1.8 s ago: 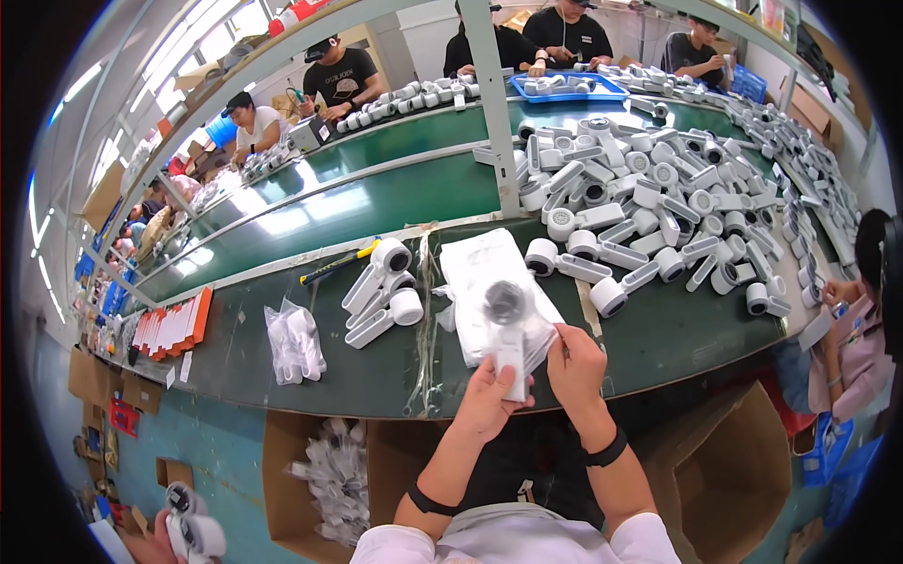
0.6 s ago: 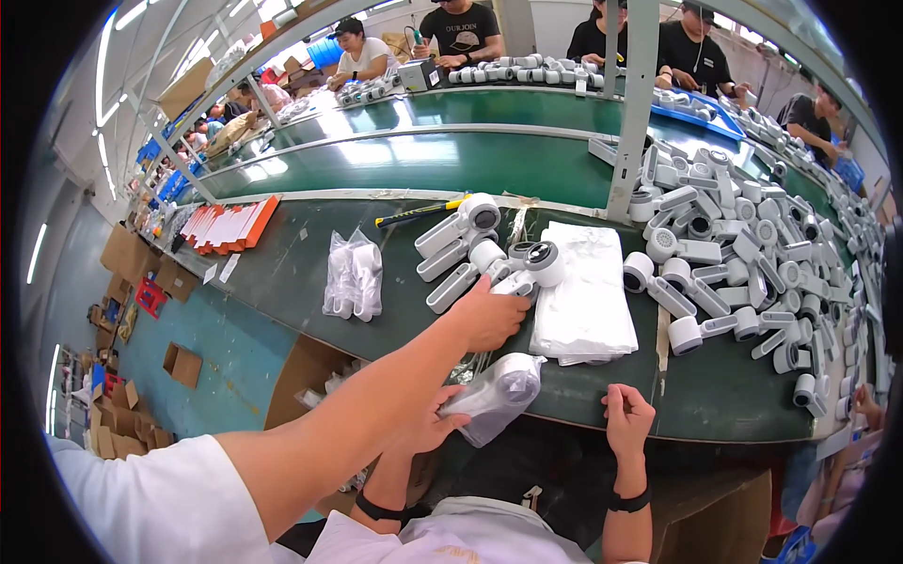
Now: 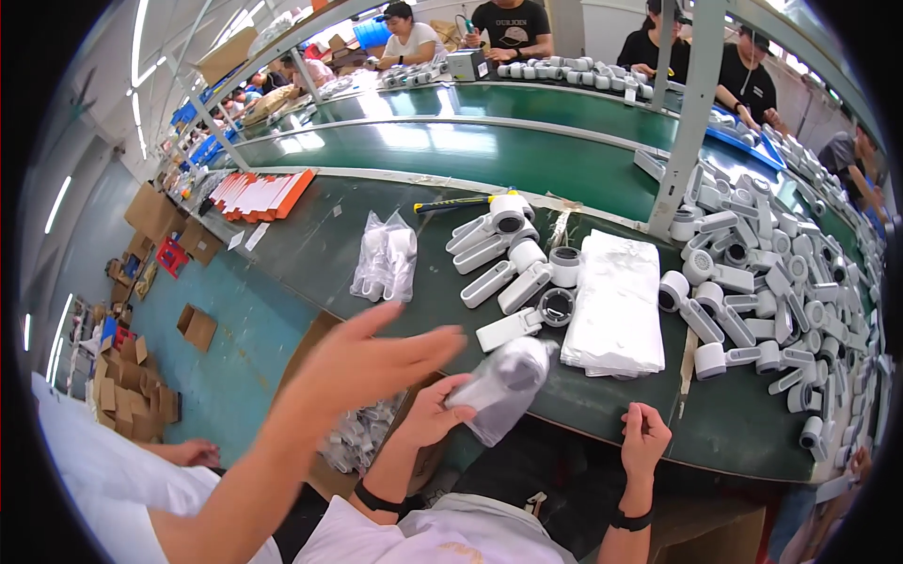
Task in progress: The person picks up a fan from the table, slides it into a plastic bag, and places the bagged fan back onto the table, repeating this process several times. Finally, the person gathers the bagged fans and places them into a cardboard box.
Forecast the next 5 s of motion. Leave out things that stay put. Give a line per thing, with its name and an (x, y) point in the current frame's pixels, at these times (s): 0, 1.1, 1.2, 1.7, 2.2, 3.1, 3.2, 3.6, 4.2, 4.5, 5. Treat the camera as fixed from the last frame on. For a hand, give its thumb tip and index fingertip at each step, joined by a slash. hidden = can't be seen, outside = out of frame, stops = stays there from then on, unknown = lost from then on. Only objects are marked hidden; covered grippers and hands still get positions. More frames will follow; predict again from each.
white handheld fan in plastic bag: (499, 385) (375, 245) (361, 251) stops
white handheld fan: (725, 358) (725, 358) (725, 358) (719, 359) (725, 376) (630, 375) (627, 374) (636, 357) (659, 343) (638, 342) (586, 304)
clear plastic bag: hidden hidden hidden hidden (636, 306) (638, 308) (640, 307) (639, 325) (674, 339) (648, 336) (594, 312)
left hand: (475, 410)/(473, 375) (393, 266)/(379, 247) (448, 299)/(444, 277) (532, 358)/(536, 337) (612, 358)/(611, 347) (617, 320)/(618, 316) (617, 323)/(620, 318) (618, 324)/(620, 322) (628, 404)/(636, 395) (619, 372)/(622, 345) (584, 337)/(590, 325)
right hand: (634, 406)/(630, 407) (642, 402)/(638, 403) (671, 392)/(669, 390) (737, 374)/(736, 351) (715, 397)/(723, 393) (632, 398)/(659, 350) (632, 395)/(656, 346) (631, 379)/(639, 347) (654, 357)/(665, 334) (641, 364)/(648, 340) (625, 389)/(632, 377)

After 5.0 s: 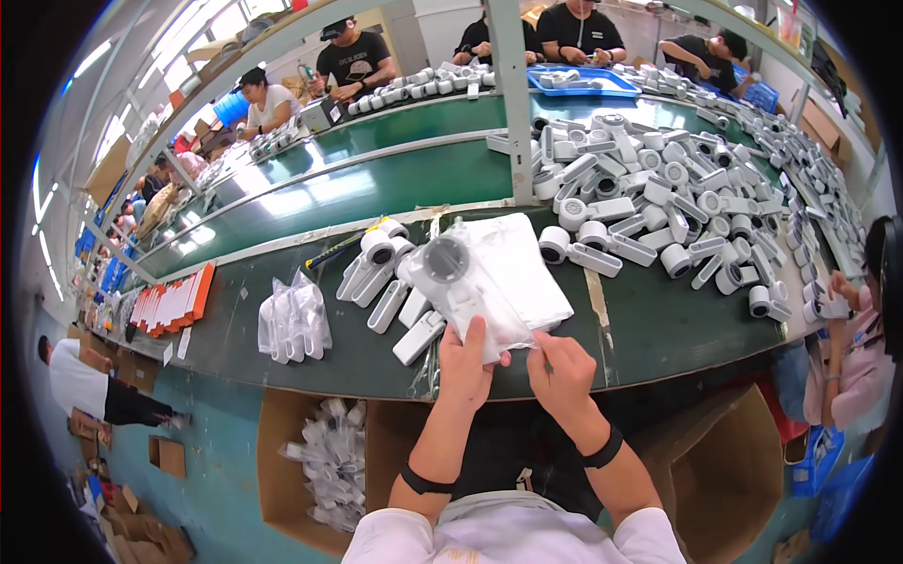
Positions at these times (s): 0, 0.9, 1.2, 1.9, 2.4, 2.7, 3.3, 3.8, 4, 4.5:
white handheld fan: (460, 289) (232, 353) (263, 332) (267, 322) stops
clear plastic bag: (464, 292) (230, 350) (259, 329) (266, 319) stops
white handheld fan: (576, 252) (576, 252) (576, 252) (576, 252) (574, 263) (610, 267) (596, 316) (579, 282) (592, 283) (586, 343)
left hand: (479, 317)/(483, 306) (249, 366)/(232, 364) (271, 347)/(257, 338) (466, 347)/(461, 327) (528, 324)/(525, 313) (525, 319)/(520, 313) (520, 315)/(515, 309) (533, 307)/(534, 306) (511, 292)/(515, 290) (533, 293)/(534, 294)
right hand: (539, 346)/(539, 333) (518, 380)/(521, 376) (521, 378)/(524, 376) (600, 306)/(604, 292) (593, 285)/(601, 270) (610, 303)/(612, 289) (587, 355)/(588, 332) (547, 313)/(566, 302) (557, 314)/(575, 303) (585, 363)/(593, 332)

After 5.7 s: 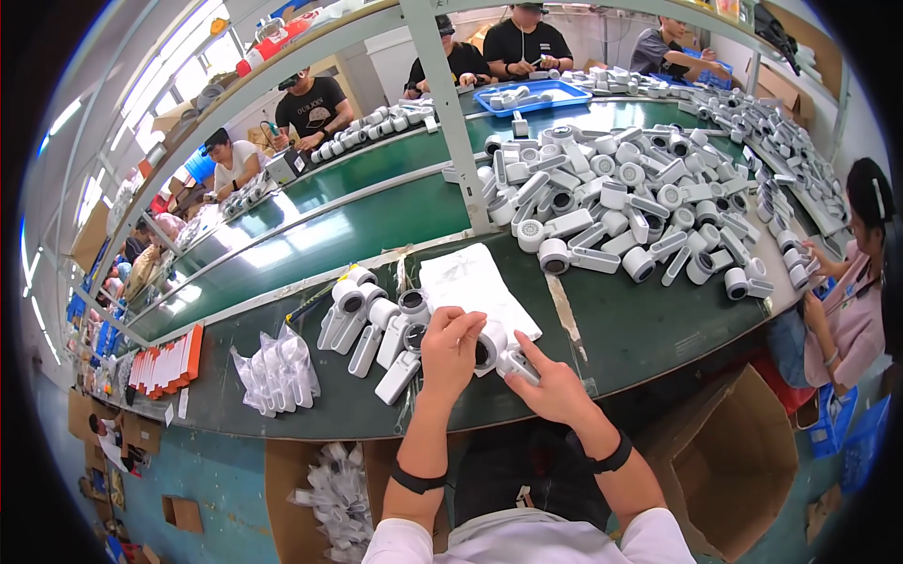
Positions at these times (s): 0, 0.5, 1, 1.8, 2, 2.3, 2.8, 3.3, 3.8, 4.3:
white handheld fan: (505, 354) (511, 335) (525, 320) (489, 331) (488, 337) (483, 343) (489, 343) (464, 345) (468, 337) (477, 340)
clear plastic bag: (480, 310) (508, 301) (520, 292) (487, 309) (487, 316) (482, 321) (493, 327) (468, 337) (472, 329) (480, 330)
left hand: (481, 323)/(479, 317) (494, 348)/(490, 328) (504, 363)/(505, 359) (480, 354)/(496, 343) (477, 360)/(496, 360) (478, 364)/(494, 366) (475, 363)/(489, 362) (450, 354)/(471, 355) (455, 355)/(476, 356) (461, 357)/(482, 359)
right hand: (510, 379)/(521, 334) (515, 355)/(520, 324) (526, 339)/(521, 323) (503, 363)/(518, 328) (504, 352)/(511, 330) (500, 357)/(498, 354) (495, 371)/(498, 344) (509, 362)/(522, 340) (509, 344)/(507, 337) (504, 353)/(497, 329)

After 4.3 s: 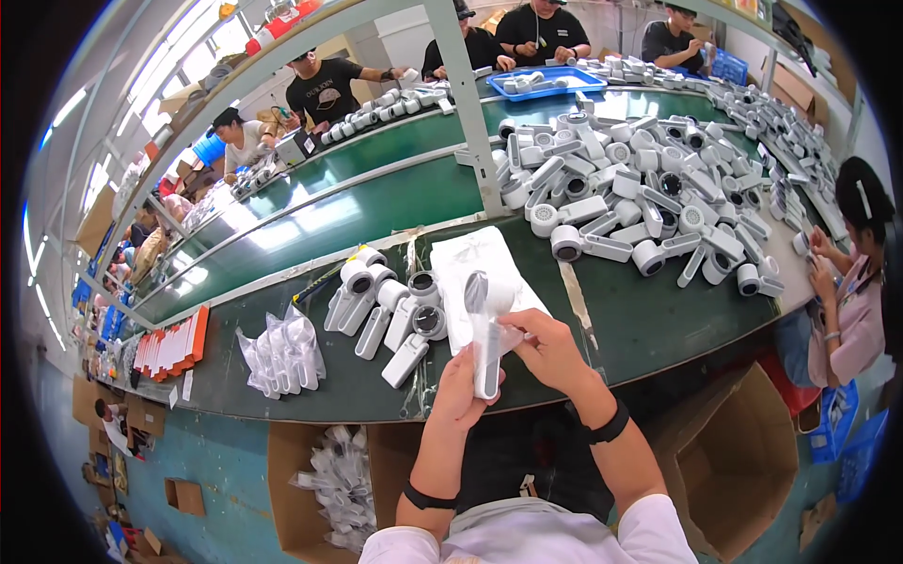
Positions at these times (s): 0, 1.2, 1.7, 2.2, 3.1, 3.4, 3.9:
white handheld fan: (487, 324) (486, 321) (480, 322) (460, 323) (451, 327) (416, 338) (236, 394)
clear plastic bag: (491, 314) (491, 314) (487, 319) (466, 318) (455, 329) (422, 341) (235, 390)
left hand: (470, 342)/(491, 344) (465, 340)/(498, 339) (461, 341)/(493, 339) (453, 341)/(474, 335) (443, 342)/(463, 326) (404, 357)/(424, 351) (239, 400)/(229, 404)
right hand: (514, 339)/(508, 314) (514, 343)/(511, 332) (510, 339)/(509, 325) (503, 350)/(501, 344) (508, 365)/(513, 364) (503, 391)/(505, 390) (521, 377)/(524, 377)

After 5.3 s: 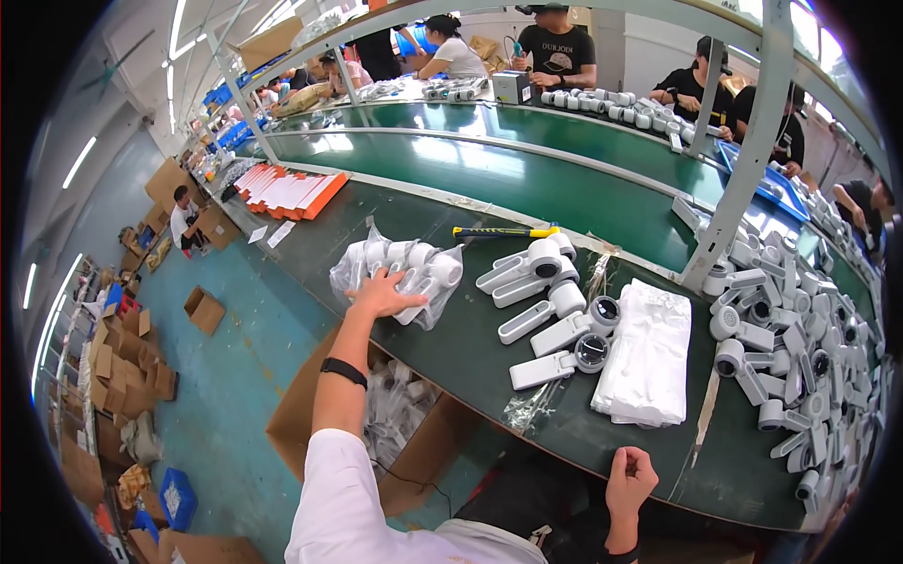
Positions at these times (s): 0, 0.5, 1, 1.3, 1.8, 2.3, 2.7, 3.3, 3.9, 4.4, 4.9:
bunch of bagged white fans: (397, 275) (401, 275) (401, 276) (400, 273) (399, 273) (405, 283) (411, 288) (361, 317) (352, 411) (374, 386) (378, 387)
left hand: (424, 304)/(402, 272) (426, 303)/(403, 274) (428, 303)/(402, 272) (424, 300)/(405, 270) (423, 300)/(403, 274) (425, 312)/(409, 288) (428, 322)/(415, 294) (380, 363)/(363, 334) (377, 445)/(361, 425) (395, 406)/(392, 385) (375, 407)/(379, 395)

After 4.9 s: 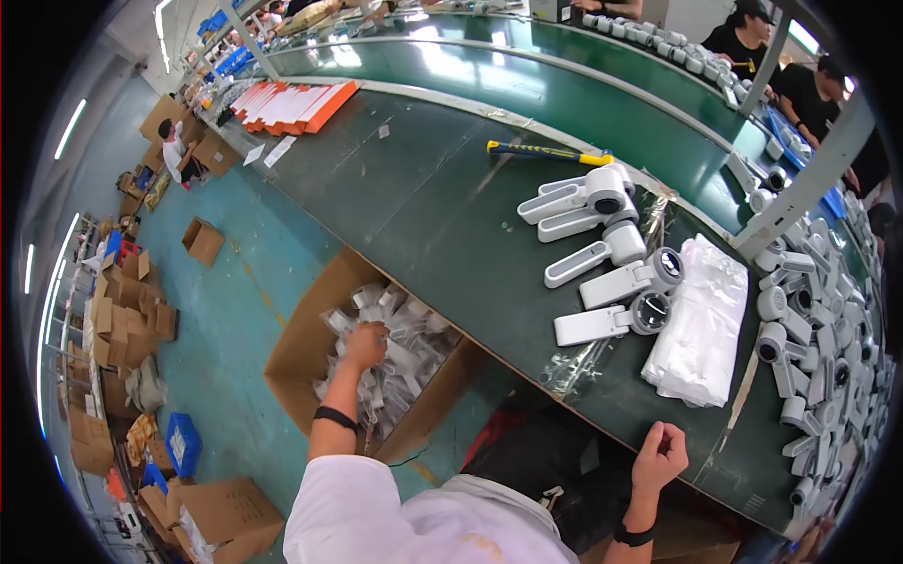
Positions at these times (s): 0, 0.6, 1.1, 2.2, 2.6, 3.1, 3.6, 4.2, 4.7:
white handheld fan: (776, 358) (776, 358) (776, 358) (743, 421) (693, 431) (692, 395) (689, 395) (707, 382) (699, 389)
left hand: (384, 345)/(388, 330) (549, 317)/(560, 288) (554, 336)/(560, 295) (689, 354)/(691, 345) (689, 353)/(693, 342) (694, 343)/(696, 331) (703, 347)/(708, 338) (705, 350)/(710, 346) (691, 349)/(699, 347)
right hand: (660, 423)/(658, 427) (706, 455)/(712, 449) (764, 385)/(789, 371) (708, 443)/(724, 421) (684, 448)/(697, 420) (695, 415)/(712, 371) (695, 413)/(722, 372) (703, 405)/(723, 372) (704, 416)/(707, 374)

